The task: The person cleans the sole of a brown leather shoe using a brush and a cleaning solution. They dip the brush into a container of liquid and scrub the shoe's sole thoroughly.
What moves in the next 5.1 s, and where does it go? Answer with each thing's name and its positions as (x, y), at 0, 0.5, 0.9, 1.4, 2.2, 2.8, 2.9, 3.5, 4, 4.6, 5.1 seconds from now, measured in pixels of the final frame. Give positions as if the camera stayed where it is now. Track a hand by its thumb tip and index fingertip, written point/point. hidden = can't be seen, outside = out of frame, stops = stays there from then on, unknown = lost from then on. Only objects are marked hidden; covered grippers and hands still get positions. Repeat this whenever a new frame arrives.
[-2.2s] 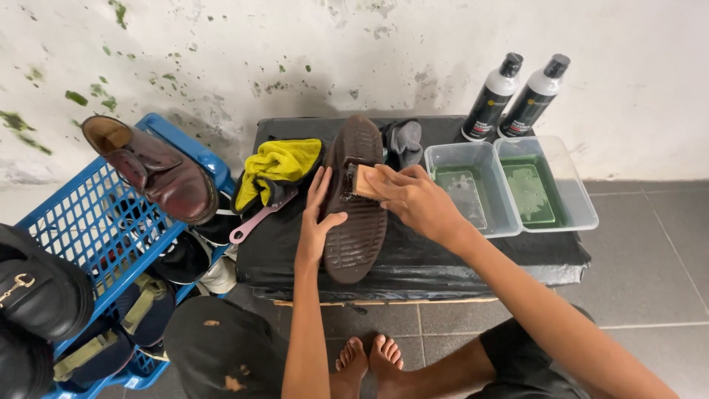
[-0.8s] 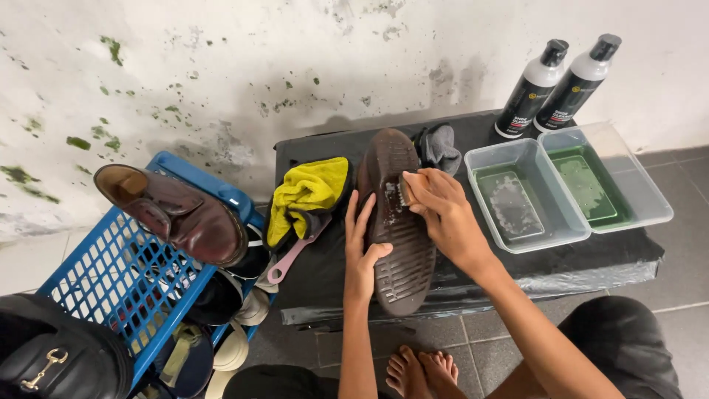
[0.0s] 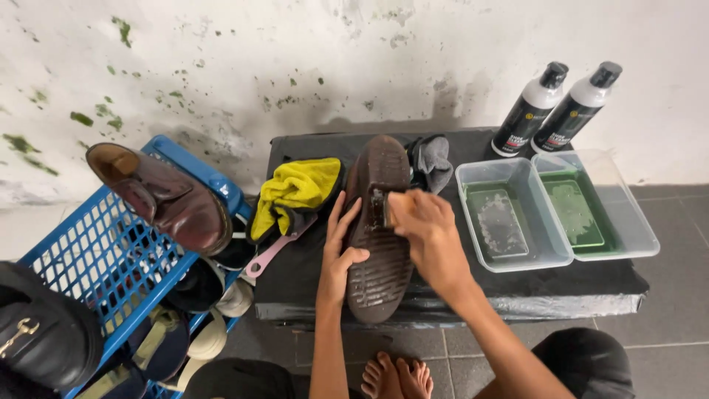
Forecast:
small wooden scrub brush: (391, 209) (391, 210) (388, 202) (383, 222) (384, 220) (381, 216) (391, 201) (376, 204) (374, 219) (372, 221) (378, 209)
right hand: (402, 224)/(391, 221) (404, 224)/(390, 198) (399, 214)/(384, 191) (396, 239)/(384, 234) (384, 237)/(378, 214) (387, 237)/(384, 221) (393, 219)/(382, 200) (385, 219)/(378, 205) (378, 239)/(375, 221) (378, 241)/(370, 224) (382, 229)/(372, 213)

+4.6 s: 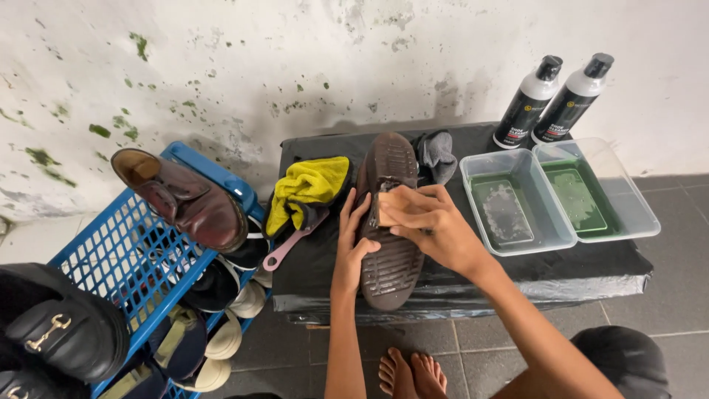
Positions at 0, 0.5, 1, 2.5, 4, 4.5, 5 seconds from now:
small wooden scrub brush: (385, 208) (392, 196) (388, 190) (396, 193) (391, 209) (396, 189) (386, 209)
right hand: (391, 226)/(384, 210) (396, 214)/(386, 200) (407, 217)/(382, 194) (402, 214)/(399, 195) (402, 228)/(389, 211) (400, 209)/(391, 193) (392, 232)/(387, 218)

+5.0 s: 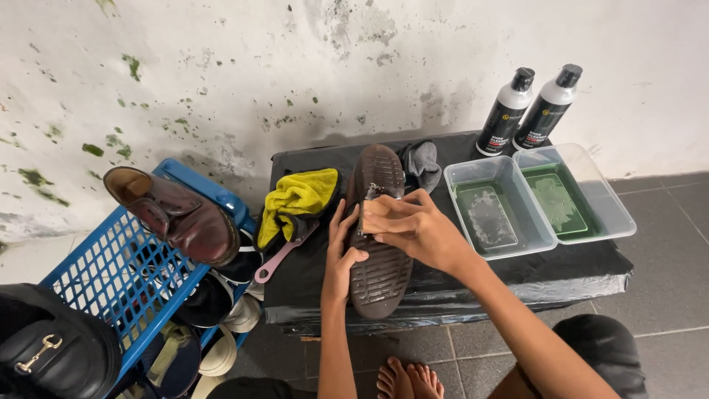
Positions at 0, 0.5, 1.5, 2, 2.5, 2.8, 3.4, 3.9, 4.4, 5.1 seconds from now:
small wooden scrub brush: (371, 216) (381, 211) (382, 202) (376, 209) (367, 202) (375, 198) (380, 210) (382, 191) (388, 193) (394, 205)
right hand: (378, 238)/(373, 225) (385, 230)/(378, 214) (387, 223)/(379, 206) (385, 228)/(373, 209) (381, 215)/(364, 201) (382, 209)/(367, 195) (399, 228)/(383, 224) (385, 210)/(380, 190) (384, 211)/(383, 193) (389, 223)/(386, 211)

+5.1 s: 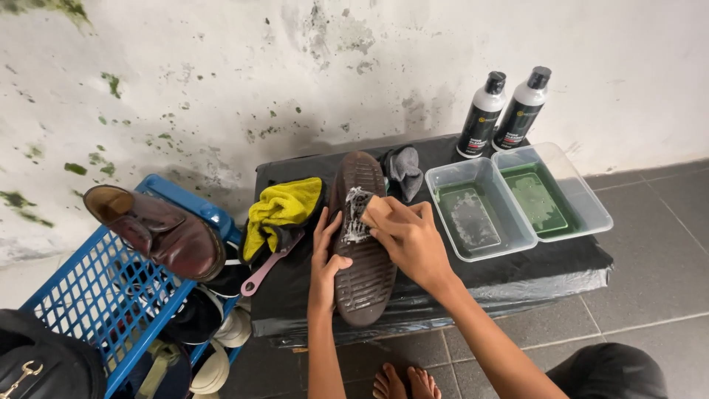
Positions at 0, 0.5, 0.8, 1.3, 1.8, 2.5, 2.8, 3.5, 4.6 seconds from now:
small wooden scrub brush: (374, 212) (379, 204) (361, 204) (378, 209) (376, 213) (377, 202) (373, 219) (379, 209) (376, 216)
right hand: (371, 229)/(367, 218) (375, 221)/(378, 205) (360, 220)/(359, 208) (375, 227)/(372, 207) (372, 232)/(373, 228) (377, 216)/(374, 197) (371, 243)/(364, 220) (370, 230)/(369, 213) (373, 232)/(371, 211)

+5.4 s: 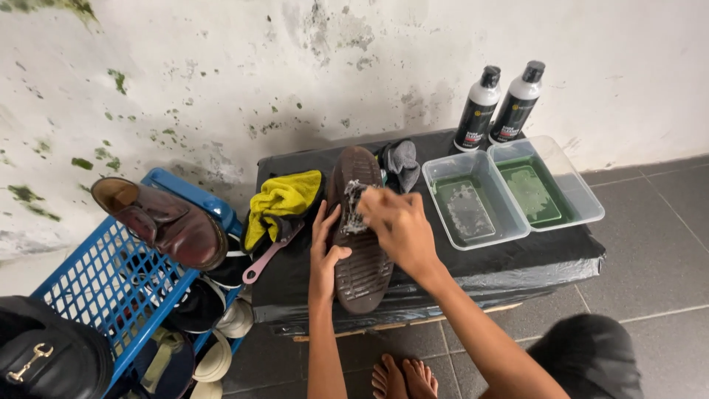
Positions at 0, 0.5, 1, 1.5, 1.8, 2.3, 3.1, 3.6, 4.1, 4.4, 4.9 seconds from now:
small wooden scrub brush: (369, 203) (349, 204) (356, 197) (353, 205) (359, 203) (350, 218) (357, 203) (356, 214) (358, 199) (356, 199) (362, 214)
right hand: (361, 220)/(362, 214) (348, 221)/(339, 210) (359, 216)/(351, 197) (361, 220)/(353, 202) (363, 222)/(355, 209) (357, 234)/(342, 219) (365, 223)/(353, 204) (360, 235)/(346, 217) (363, 220)/(351, 202) (357, 219)/(348, 198) (364, 233)/(355, 214)

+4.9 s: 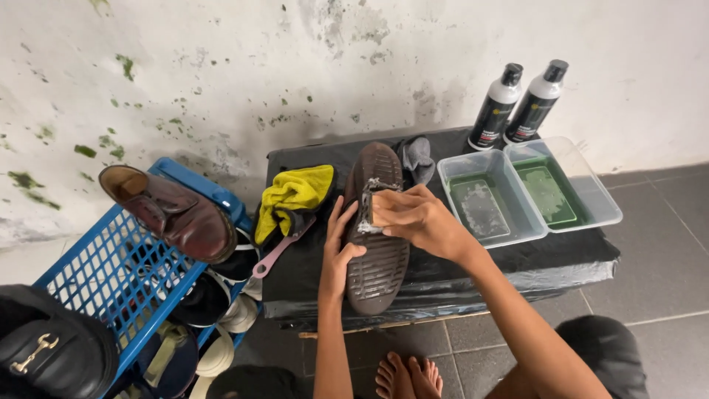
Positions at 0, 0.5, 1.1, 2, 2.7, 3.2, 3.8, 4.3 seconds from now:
small wooden scrub brush: (380, 211) (376, 200) (373, 204) (374, 198) (378, 186) (390, 186) (392, 193) (391, 200)
right hand: (382, 230)/(373, 210) (378, 222)/(369, 203) (380, 225)/(366, 208) (380, 219)/(367, 197) (377, 202)/(364, 182) (387, 203)/(378, 184) (390, 207)/(381, 192) (391, 216)/(387, 192)

